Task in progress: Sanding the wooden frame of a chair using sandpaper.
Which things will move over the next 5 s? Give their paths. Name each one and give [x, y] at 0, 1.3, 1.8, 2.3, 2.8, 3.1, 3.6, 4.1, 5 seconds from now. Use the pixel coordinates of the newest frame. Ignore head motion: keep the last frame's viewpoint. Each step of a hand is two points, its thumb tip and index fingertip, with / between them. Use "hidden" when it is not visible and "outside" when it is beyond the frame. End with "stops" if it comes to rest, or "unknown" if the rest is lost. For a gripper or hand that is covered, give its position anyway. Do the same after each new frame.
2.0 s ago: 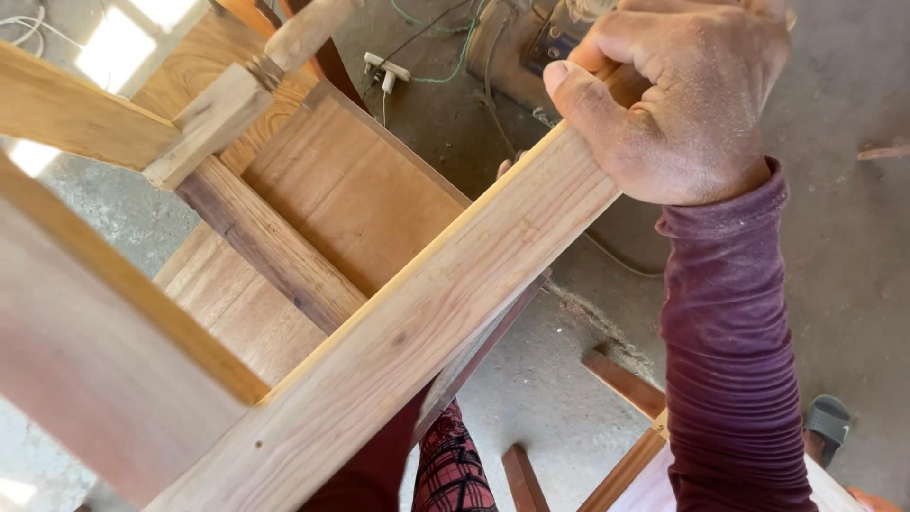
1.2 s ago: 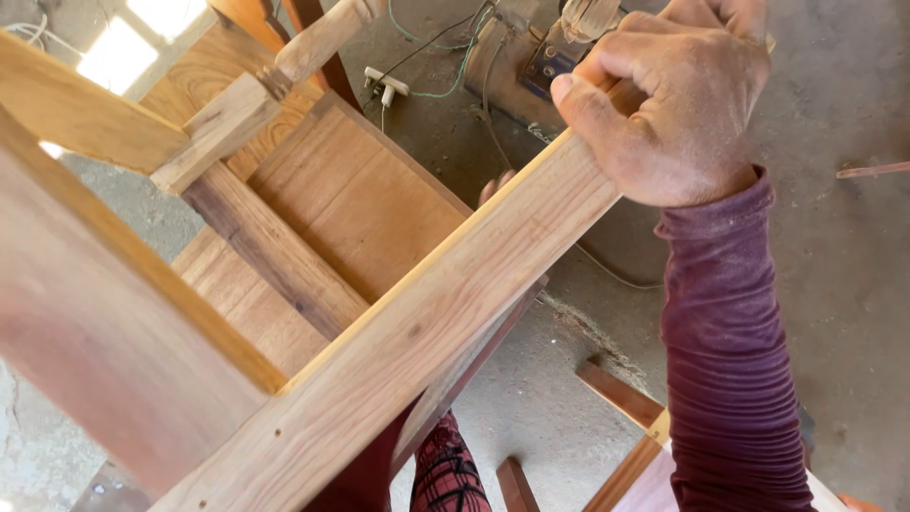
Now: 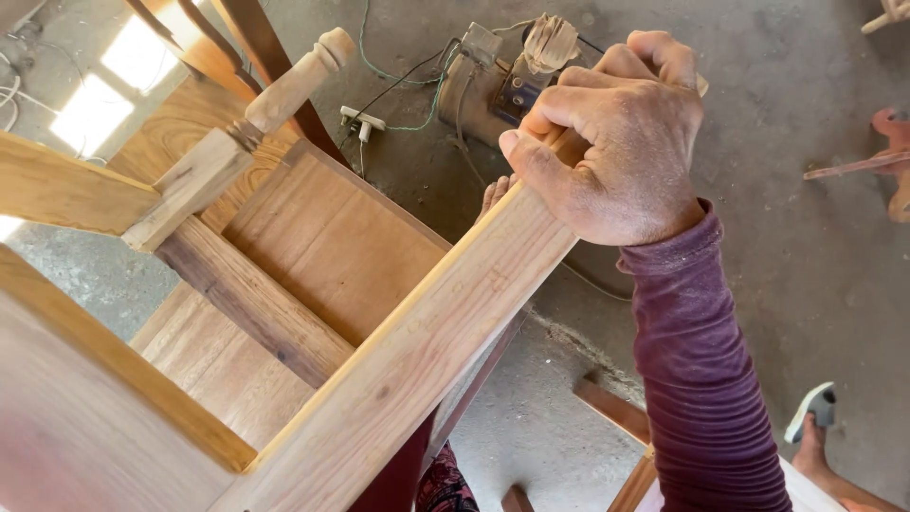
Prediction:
right hand: [520, 143]/[546, 154] [525, 65]/[551, 74] [515, 100]/[524, 103] [511, 114]/[529, 109] [386, 253]/[431, 236] [362, 239]/[448, 229] [368, 198]/[425, 168] [411, 105]/[448, 121] [428, 193]/[458, 178]

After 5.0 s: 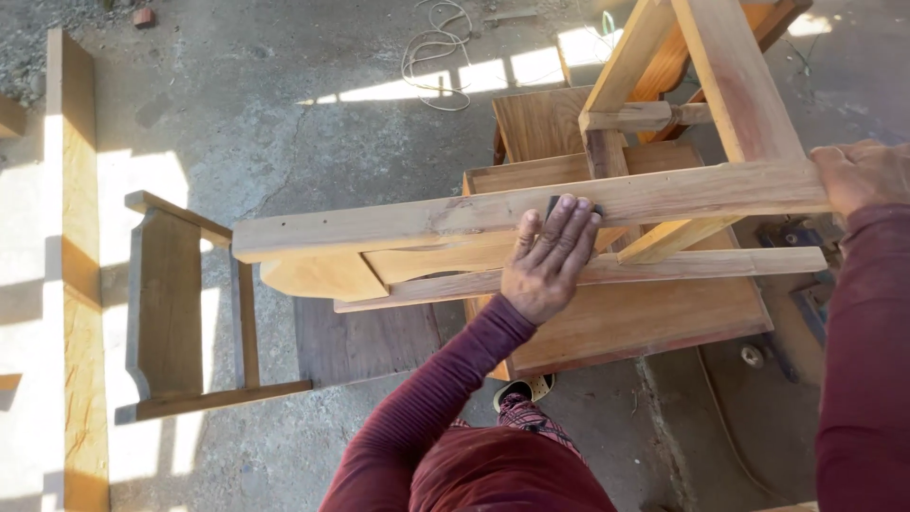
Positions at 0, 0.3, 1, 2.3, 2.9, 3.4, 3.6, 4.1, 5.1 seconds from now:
small folded gray sandpaper: [572, 210] [395, 252] [387, 235] [487, 239] [352, 235] [513, 247] [483, 261] [549, 249] [558, 233]
left hand: [552, 251]/[573, 217] [421, 264]/[423, 242] [397, 252]/[407, 226] [481, 259]/[489, 228] [358, 255]/[362, 226] [495, 260]/[518, 227] [476, 270]/[505, 239] [527, 264]/[570, 235] [558, 245]/[570, 217]
right hand: [797, 152]/[807, 164] [806, 152]/[804, 162] [797, 145]/[795, 157] [793, 140]/[790, 148] [618, 240]/[634, 239] [642, 209]/[649, 208] [641, 195]/[646, 195] [697, 256]/[694, 251] [754, 226]/[809, 195]

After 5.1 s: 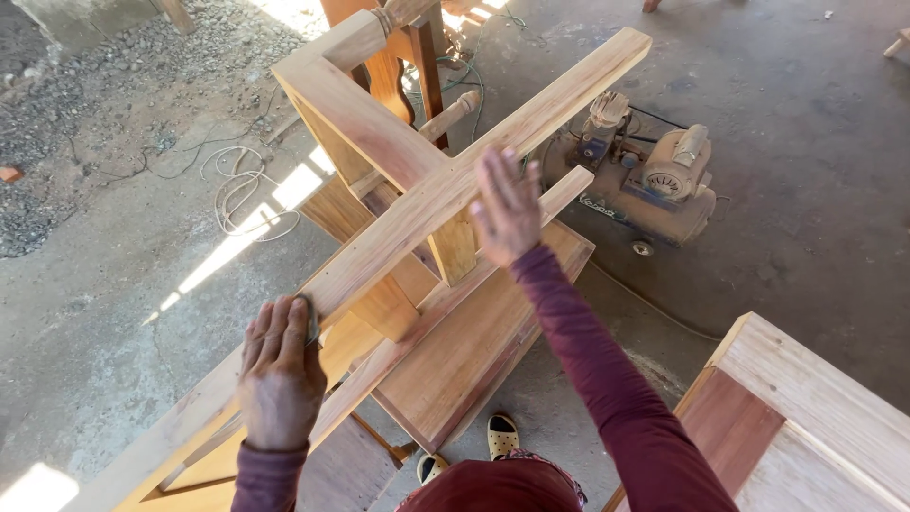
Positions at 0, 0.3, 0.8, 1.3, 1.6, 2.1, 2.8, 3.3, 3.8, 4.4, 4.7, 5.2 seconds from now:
small folded gray sandpaper: [304, 316] [376, 267] [473, 257] [384, 221] [517, 130] hidden hidden hidden hidden hidden hidden [354, 291]
left hand: [313, 324]/[304, 298] [371, 276]/[377, 259] [457, 251]/[465, 253] [382, 290]/[365, 233] [378, 299]/[372, 232] [368, 277]/[349, 205] [432, 182]/[420, 146] [439, 169]/[407, 142] [439, 176]/[413, 148] [441, 190]/[407, 160] [258, 337]/[247, 369] [234, 360]/[235, 397]
right hand: [478, 194]/[487, 152] [540, 169]/[571, 139] [496, 248]/[475, 208] [379, 228]/[383, 184] [499, 155]/[519, 119] [510, 121]/[536, 95] [599, 56]/[611, 41] [518, 101]/[515, 77] [553, 66]/[559, 49] [534, 97]/[533, 92] [571, 62]/[575, 45] [347, 337]/[315, 263]

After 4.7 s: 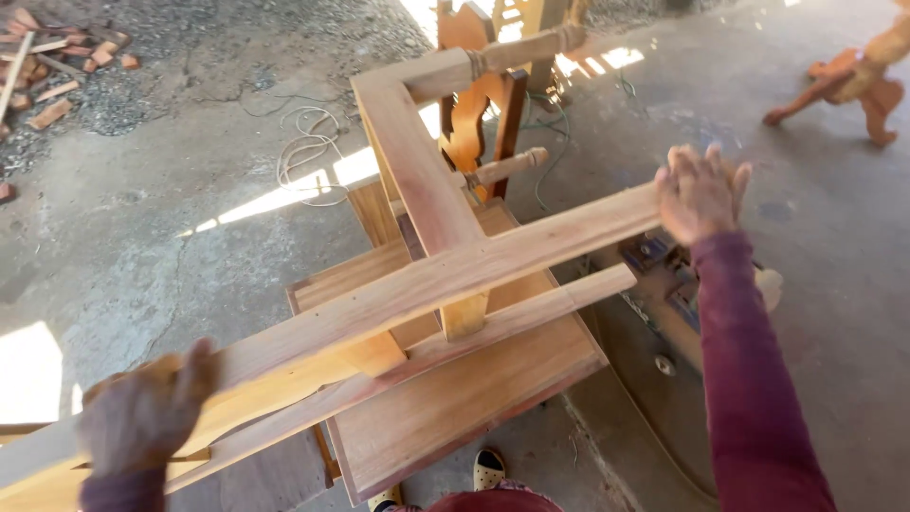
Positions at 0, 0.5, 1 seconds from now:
left hand: [227, 332]/[210, 353] [196, 346]/[188, 375] [24, 393]/[41, 422]
right hand: [656, 168]/[670, 148] [306, 373]/[307, 285] [259, 403]/[213, 300]

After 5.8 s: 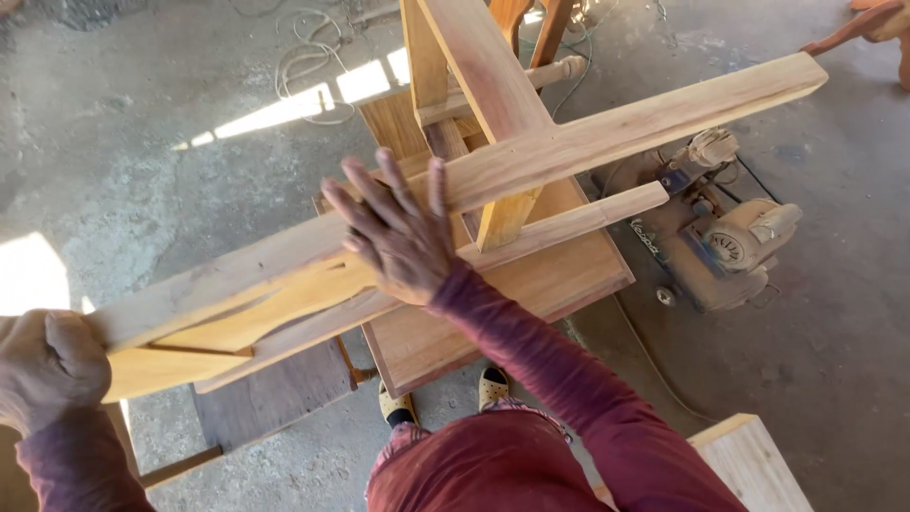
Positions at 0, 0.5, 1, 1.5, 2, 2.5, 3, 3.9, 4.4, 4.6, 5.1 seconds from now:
small folded gray sandpaper: hidden hidden hidden hidden hidden hidden [697, 97] [691, 100] [662, 100] [638, 113] [751, 89]
right hand: [351, 237]/[352, 172] [428, 218]/[428, 160] [626, 127]/[641, 86] [681, 90]/[676, 69] [578, 142]/[596, 96] [600, 134]/[606, 133] [679, 95]/[677, 90] [683, 107]/[670, 122] [662, 116]/[651, 119] [635, 127]/[624, 127] [749, 104]/[750, 106]

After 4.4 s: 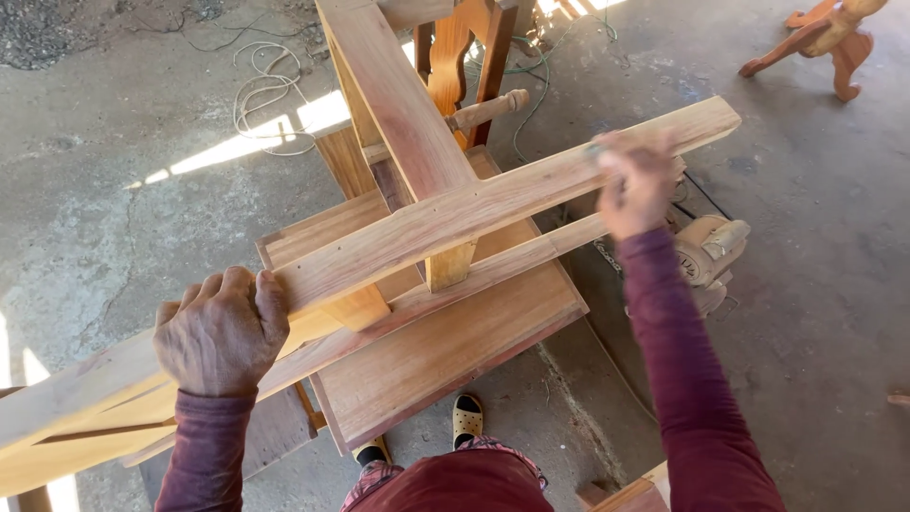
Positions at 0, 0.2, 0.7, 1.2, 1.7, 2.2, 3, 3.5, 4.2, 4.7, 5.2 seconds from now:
small folded gray sandpaper: [603, 149] [577, 163] [693, 134] [647, 152] [598, 171] [550, 217] [438, 324] [404, 267] [385, 266] [370, 265] [301, 299]
left hand: [265, 271]/[250, 301] [264, 273]/[249, 310] [268, 284]/[251, 297] [264, 280]/[247, 308] [261, 283]/[242, 317] [278, 301]/[258, 325] [442, 342]/[426, 290] [405, 285]/[392, 259] [361, 297]/[338, 264] [363, 268]/[333, 241] [332, 298]/[281, 281]
right hand: [604, 164]/[593, 168] [575, 178]/[565, 177] [692, 149]/[693, 150] unknown

